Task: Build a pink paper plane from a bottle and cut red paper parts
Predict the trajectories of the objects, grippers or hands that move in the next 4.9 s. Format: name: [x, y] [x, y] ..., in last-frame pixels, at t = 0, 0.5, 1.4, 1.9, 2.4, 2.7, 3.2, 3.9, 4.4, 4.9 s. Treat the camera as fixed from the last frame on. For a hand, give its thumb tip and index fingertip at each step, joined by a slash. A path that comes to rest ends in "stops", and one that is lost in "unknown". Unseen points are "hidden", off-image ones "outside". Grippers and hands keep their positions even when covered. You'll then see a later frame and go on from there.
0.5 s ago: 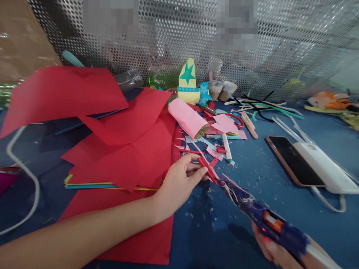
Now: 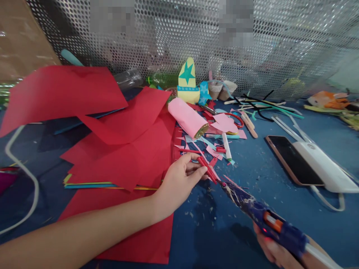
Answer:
blue hot glue gun: hidden [285, 201] [258, 160] stops
folded red paper strip: [209, 170] [207, 169] [210, 164] [208, 164] [208, 165] [208, 168] [210, 169] [212, 171] [215, 167] [217, 165]
short pink paper strip: hidden hidden hidden hidden hidden hidden hidden hidden [184, 207] [176, 206]
left hand: [207, 167]/[203, 160] [206, 167]/[201, 158] [210, 159]/[200, 154] [211, 162]/[199, 156] [212, 165]/[209, 163] [216, 170]/[212, 166] [212, 174]/[216, 172] [212, 175]/[215, 175] [210, 171]/[214, 174] [208, 167]/[207, 170]

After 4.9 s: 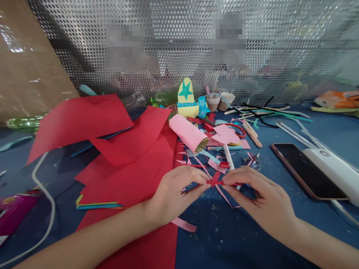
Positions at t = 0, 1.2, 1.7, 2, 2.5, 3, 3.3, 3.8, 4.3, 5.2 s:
folded red paper strip: [218, 183] [215, 171] [212, 170] [214, 173] [215, 173] [237, 128] [233, 128] [241, 131] [227, 142] [218, 155]
thin red paper strip: [194, 165] [194, 165] [192, 169] [198, 158] [200, 151] [203, 186] [190, 189] stops
bottle wrapped in pink paper: [187, 132] [187, 132] [187, 132] [187, 132] [187, 132] [187, 132] [185, 133] [191, 135] [178, 152] [175, 162]
large pink paper wing: [226, 134] [226, 134] [226, 134] [226, 134] [226, 134] [225, 135] [224, 133] [227, 140] [224, 165] [209, 170]
left hand: [208, 185]/[208, 189] [195, 166]/[197, 154] [191, 171]/[192, 168] [190, 163]/[194, 161] [195, 160]/[196, 158] [196, 179]/[200, 182] [179, 147]/[183, 139] [188, 145]/[199, 128] [200, 147]/[192, 134] unknown
right hand: [228, 183]/[226, 187] [229, 173]/[226, 174] [228, 171]/[221, 169] [226, 173]/[219, 173] [229, 172]/[222, 172] [230, 130]/[228, 128] [224, 127]/[224, 123] [231, 131]/[236, 129] [227, 159]/[236, 152] [214, 169]/[220, 160]

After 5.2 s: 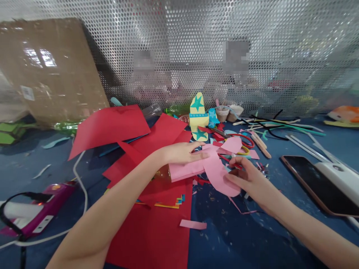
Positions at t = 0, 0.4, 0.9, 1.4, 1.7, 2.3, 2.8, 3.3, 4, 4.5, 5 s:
folded red paper strip: [228, 161] [229, 162] [228, 162] [229, 160] [227, 153] [234, 153] [226, 158] [216, 160] [216, 162] [251, 140] [242, 145]
bottle wrapped in pink paper: [188, 166] [187, 170] [186, 170] [186, 169] [188, 165] [202, 153] [200, 159] [201, 158] [202, 158] [197, 163] [197, 162]
large pink paper wing: [220, 173] [220, 176] [219, 175] [222, 179] [225, 182] [226, 180] [217, 188] [205, 183] [206, 186] [233, 161] [228, 161]
right hand: [224, 173]/[230, 166] [224, 175]/[230, 167] [223, 175]/[229, 167] [224, 171]/[230, 166] [227, 170]/[233, 165] [228, 168]/[234, 163] [219, 176]/[225, 168] [211, 175]/[217, 170] [212, 177]/[217, 173] [241, 155]/[251, 152] [233, 156]/[242, 153]

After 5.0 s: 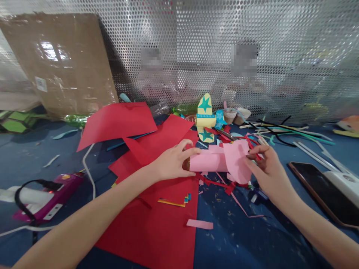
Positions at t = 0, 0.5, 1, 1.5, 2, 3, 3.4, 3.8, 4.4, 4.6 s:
folded red paper strip: [252, 147] [246, 151] [228, 158] [223, 161] [223, 161] [219, 169] [214, 170] [215, 169] [207, 179] [221, 168]
large pink paper wing: [238, 162] [234, 172] [215, 189] [212, 189] [212, 190] [208, 188] [205, 191] [207, 188] [206, 192] [211, 180]
left hand: [196, 176]/[200, 153] [195, 151]/[191, 158] [203, 164]/[199, 153] [202, 159]/[198, 151] [202, 172]/[200, 149] [202, 171]/[199, 148] [202, 170]/[199, 148] [202, 170]/[198, 148] [202, 170]/[199, 148] [206, 162]/[199, 145]
right hand: [243, 157]/[252, 155] [237, 166]/[246, 163] [222, 181]/[226, 172] [217, 181]/[222, 173] [218, 181]/[221, 175] [231, 170]/[222, 169] [224, 169]/[216, 169] [225, 171]/[218, 170] [218, 179]/[210, 176] [229, 173]/[221, 169]

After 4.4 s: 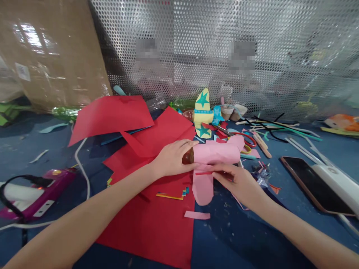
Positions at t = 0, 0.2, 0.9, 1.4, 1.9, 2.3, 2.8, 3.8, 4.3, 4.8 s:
folded red paper strip: [205, 173] [218, 163] [235, 157] [219, 169] [217, 167] [229, 168] hidden hidden hidden hidden
large pink paper wing: [203, 185] [209, 174] [218, 192] [216, 193] [217, 188] [220, 183] [227, 193] [222, 192] [220, 182] [223, 173]
left hand: [199, 165]/[197, 143] [204, 156]/[198, 140] [217, 168]/[222, 170] [221, 175]/[213, 160] [216, 171]/[219, 171] [214, 170]/[219, 170] [216, 172]/[221, 172] [219, 173]/[221, 178] [218, 176]/[222, 169] [219, 172]/[221, 171]
right hand: [215, 173]/[207, 171] [227, 167]/[218, 163] [239, 164]/[233, 160] [230, 174]/[227, 174] [232, 170]/[225, 173] [230, 172]/[227, 170] [233, 169]/[230, 168] [237, 179]/[227, 178] [240, 175]/[231, 175] [242, 175]/[232, 174]

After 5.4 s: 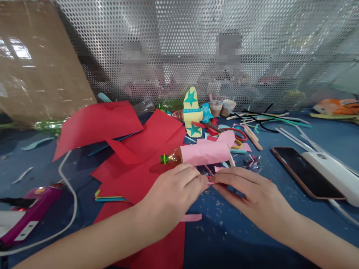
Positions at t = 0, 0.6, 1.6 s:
large pink paper wing: [210, 180] [210, 201] [210, 198]
small pink paper wing: [227, 138] [227, 138] [240, 134]
left hand: [207, 186]/[208, 190] [206, 175]/[205, 183] [205, 178]/[207, 182]
right hand: [219, 184]/[212, 185] [266, 181]/[271, 182] [245, 135]/[246, 130]

